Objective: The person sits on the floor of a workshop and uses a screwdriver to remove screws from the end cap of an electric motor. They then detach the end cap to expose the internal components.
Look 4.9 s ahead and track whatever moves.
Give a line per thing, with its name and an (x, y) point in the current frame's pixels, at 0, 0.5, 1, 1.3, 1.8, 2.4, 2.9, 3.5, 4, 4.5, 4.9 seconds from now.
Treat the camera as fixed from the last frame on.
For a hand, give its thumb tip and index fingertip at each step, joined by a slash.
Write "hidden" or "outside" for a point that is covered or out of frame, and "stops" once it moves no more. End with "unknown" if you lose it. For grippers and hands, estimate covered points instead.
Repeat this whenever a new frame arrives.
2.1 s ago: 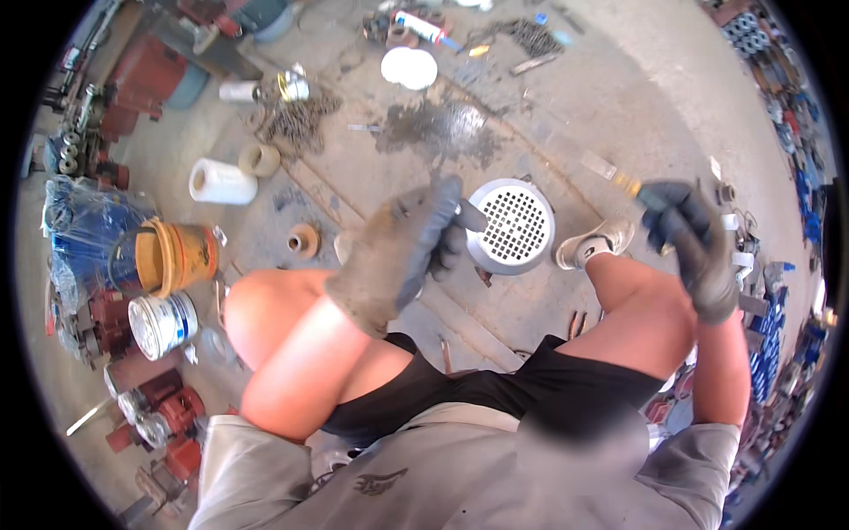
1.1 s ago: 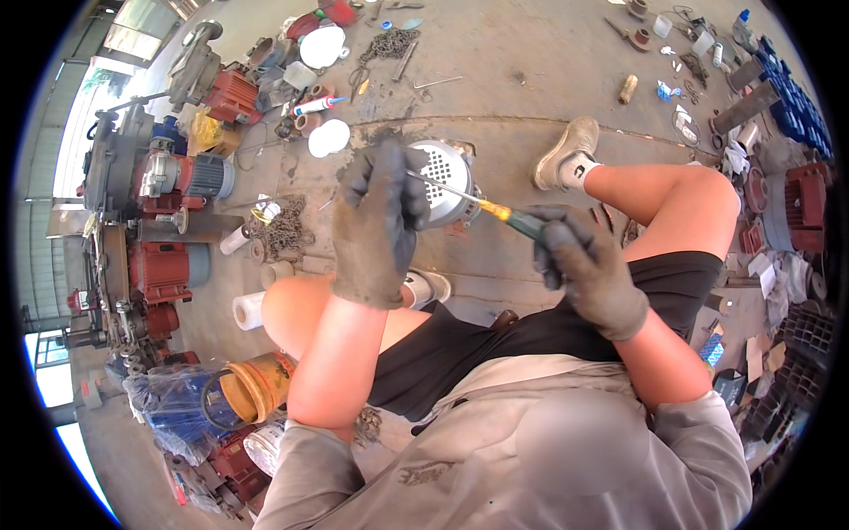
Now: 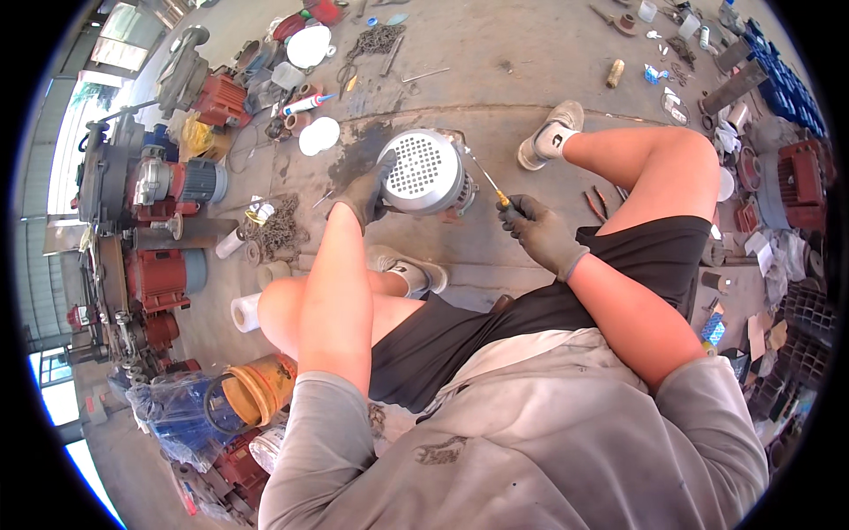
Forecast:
green and yellow screwdriver: (503, 197) (501, 230) (503, 227) (485, 180) (475, 163) (478, 159) (474, 155) (487, 167) (479, 179) (476, 184) (489, 204)
small silver screw: (468, 151) (468, 189) (472, 195) (459, 132) (472, 109) (483, 108) (458, 102) (473, 114) (470, 128) (478, 131) (482, 152)
left hand: (392, 155)/(397, 178) (383, 158)/(389, 171) (382, 156)/(388, 173) (388, 155)/(393, 176) (392, 159)/(396, 176) (392, 157)/(397, 173) (386, 156)/(396, 171) (379, 158)/(389, 163) stops
right hand: (506, 215)/(501, 206) (506, 241)/(500, 240) (505, 240)/(503, 243) (492, 193)/(478, 191) (478, 181)/(471, 180) (482, 186)/(474, 179) (478, 168)/(466, 173) (489, 178)/(478, 182) (483, 188)/(467, 188) (473, 193)/(456, 194) (490, 213)/(476, 215)

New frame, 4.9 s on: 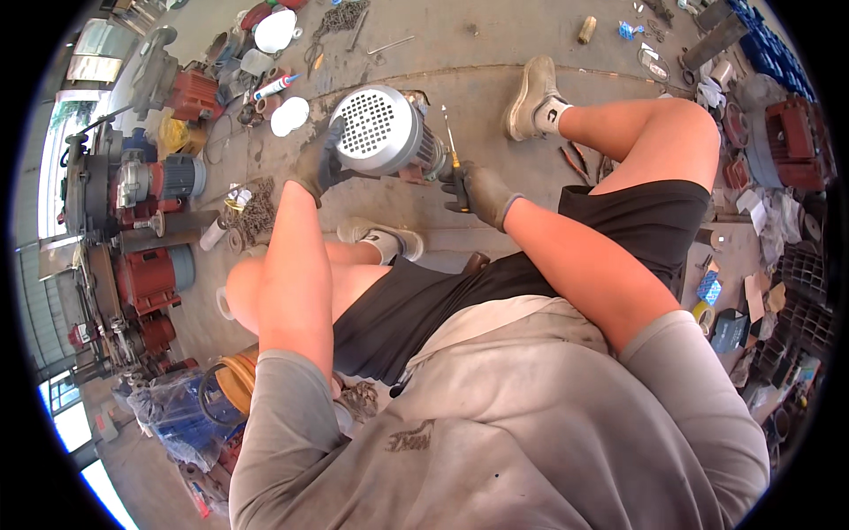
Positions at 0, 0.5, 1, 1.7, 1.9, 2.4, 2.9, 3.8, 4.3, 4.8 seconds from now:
green and yellow screwdriver: (455, 160) (459, 198) (458, 201) (453, 195) (452, 195) (455, 186) (458, 186) (465, 192) (459, 192) (455, 193)
small silver screw: (443, 109) (427, 160) (424, 167) (423, 165) (421, 167) hidden hidden hidden hidden hidden
left hand: (335, 120)/(350, 130) (336, 121)/(350, 132) (338, 123)/(353, 131) (341, 119)/(357, 130) (337, 121)/(355, 133) (340, 125)/(352, 133) (343, 124)/(350, 138) (361, 125)/(357, 125) (350, 125)/(361, 140) (348, 128)/(359, 143)
right hand: (457, 169)/(442, 173) (466, 215)/(460, 218) (465, 221)/(458, 222) (458, 215)/(449, 218) (454, 213)/(456, 206) (459, 196)/(465, 193) (463, 193)/(465, 190) (461, 192)/(465, 200) (455, 189)/(459, 196) (451, 194)/(456, 197)

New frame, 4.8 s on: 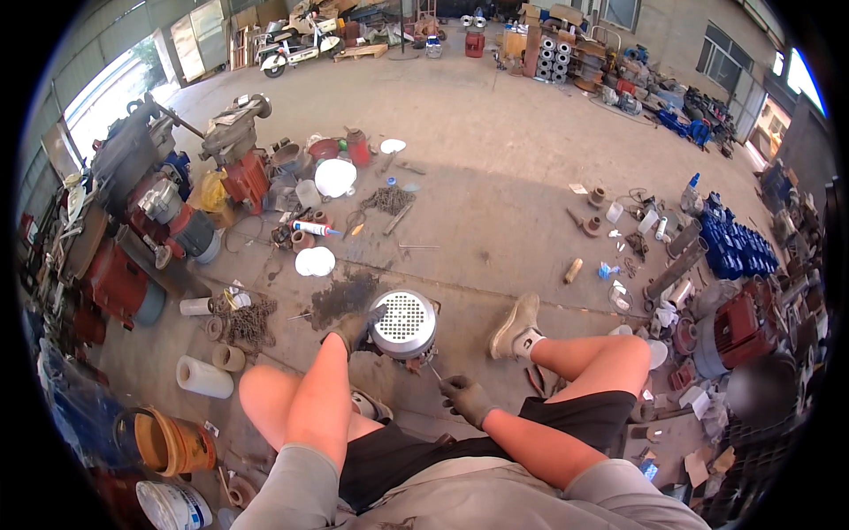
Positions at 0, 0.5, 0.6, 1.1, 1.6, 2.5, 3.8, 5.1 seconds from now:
green and yellow screwdriver: (443, 384) (445, 379) (443, 382) (442, 380) (441, 378) (441, 374) (455, 348) (416, 364)
left hand: (382, 307)/(382, 321) (386, 304)/(388, 318) (382, 305)/(383, 318) (384, 306)/(384, 321) (382, 305)/(383, 319) (385, 305)/(388, 319) (368, 306)/(379, 302) (375, 340)/(379, 351)
right hand: (441, 385)/(442, 388) (442, 384)/(445, 388) (442, 380)/(442, 385) (442, 379)/(444, 384) (439, 382)/(442, 385) (441, 379)/(442, 372) (454, 354)/(450, 351) (431, 372)/(420, 356)

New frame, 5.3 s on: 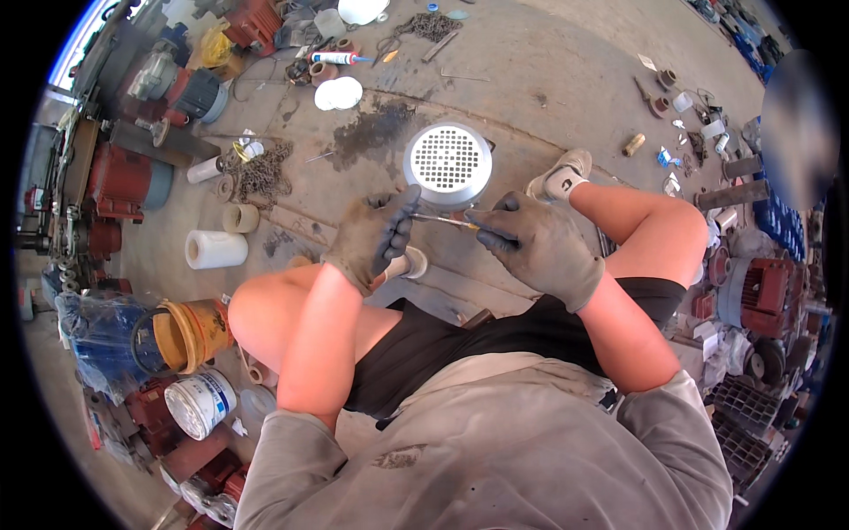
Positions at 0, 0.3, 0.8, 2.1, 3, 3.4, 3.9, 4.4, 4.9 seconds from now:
green and yellow screwdriver: (470, 227) (471, 221) (478, 87) (470, 79) (511, 122) (503, 126) (499, 128) (490, 116) (495, 108)
small silver screw: hidden hidden (377, 97) (441, 72) (479, 137) (472, 139) (472, 141) (473, 120) (474, 115)
left hand: (417, 191)/(410, 215) (414, 190)/(417, 208) (375, 64)/(385, 93) (441, 58)/(440, 84) (429, 137)/(432, 139) (435, 150)/(438, 144) (443, 147)/(450, 143) stops
right hand: (492, 244)/(478, 220) (496, 239)/(482, 217) (504, 109)/(482, 77) (491, 87)/(476, 80) (523, 125)/(510, 112) (516, 129)/(502, 117) (512, 131)/(498, 119) (508, 113)/(499, 106) (506, 107)/(493, 98)

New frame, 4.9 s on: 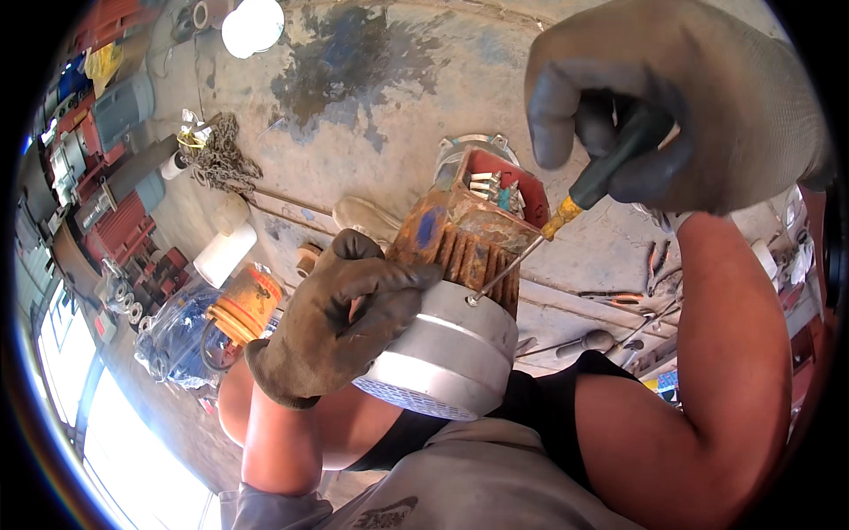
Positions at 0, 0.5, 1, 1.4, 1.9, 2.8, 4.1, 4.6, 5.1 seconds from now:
green and yellow screwdriver: (562, 215) (545, 202) (564, 210) (554, 213) (551, 205) (538, 212) (558, 201) (574, 203) outside
electric motor with silver fan cover: (448, 291) (447, 291) (446, 290) (438, 292) (437, 294) (438, 293) (433, 299) (430, 324) (430, 324)
small silver screw: (472, 299) (470, 300) (474, 298) (463, 302) (464, 303) (461, 307) (471, 296) (482, 282) hidden
left hand: (408, 307)/(427, 273) (409, 309)/(429, 272) (412, 307)/(429, 270) (413, 306)/(425, 270) (411, 299)/(426, 269) (316, 250)/(323, 212) (338, 255)/(352, 247) (265, 343)/(312, 345) (249, 362)/(293, 351)
right hand: (604, 198)/(569, 147) (605, 135)/(574, 96) (629, 131)/(619, 107) (627, 168)/(612, 124) (606, 143)/(605, 116) (596, 162)/(581, 114) (607, 148)/(599, 128) (615, 150)/(623, 146) outside

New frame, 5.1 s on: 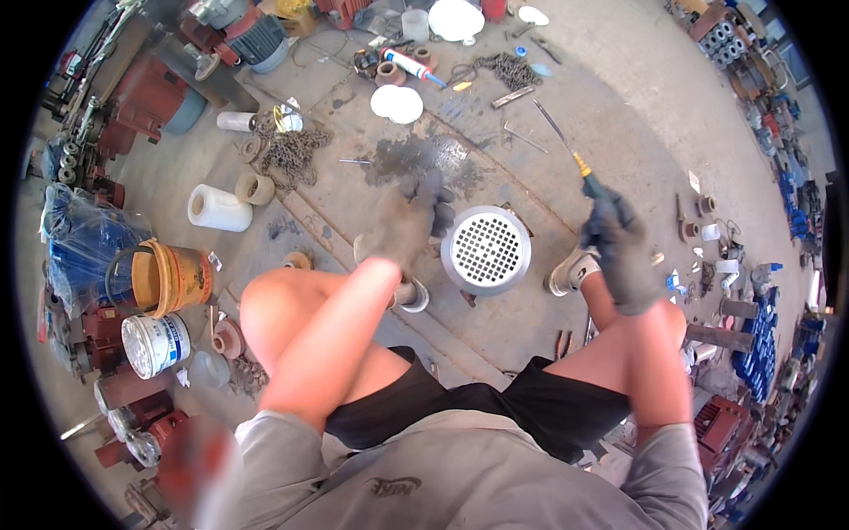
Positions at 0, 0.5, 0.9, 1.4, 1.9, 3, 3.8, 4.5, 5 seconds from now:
green and yellow screwdriver: (581, 166) (511, 295) (533, 280) (501, 178) (563, 201) (525, 360) (510, 358) (525, 341) (535, 310)
electric motor with silver fan cover: (486, 250) (486, 250) (469, 273) (443, 240) (463, 254) (463, 254) (463, 254) (463, 254) (453, 250)
small silver screw: hidden hidden hidden hidden hidden (489, 298) (468, 307) (511, 284) (509, 268)
left hand: (438, 179)/(446, 199) (428, 209)/(426, 206) (423, 284)/(430, 287) (448, 286)/(455, 298) (454, 294)/(462, 311) (478, 272)/(482, 279) (467, 289)/(467, 294) (446, 292)/(414, 245) (452, 283)/(442, 250)
right hand: (602, 198)/(588, 192) (510, 290)/(479, 287) (524, 275)/(501, 278) (506, 181)/(498, 194) (558, 236)/(546, 228) (533, 393)/(532, 367) (520, 391)/(520, 366) (521, 364)/(522, 346) (541, 331)/(537, 321)

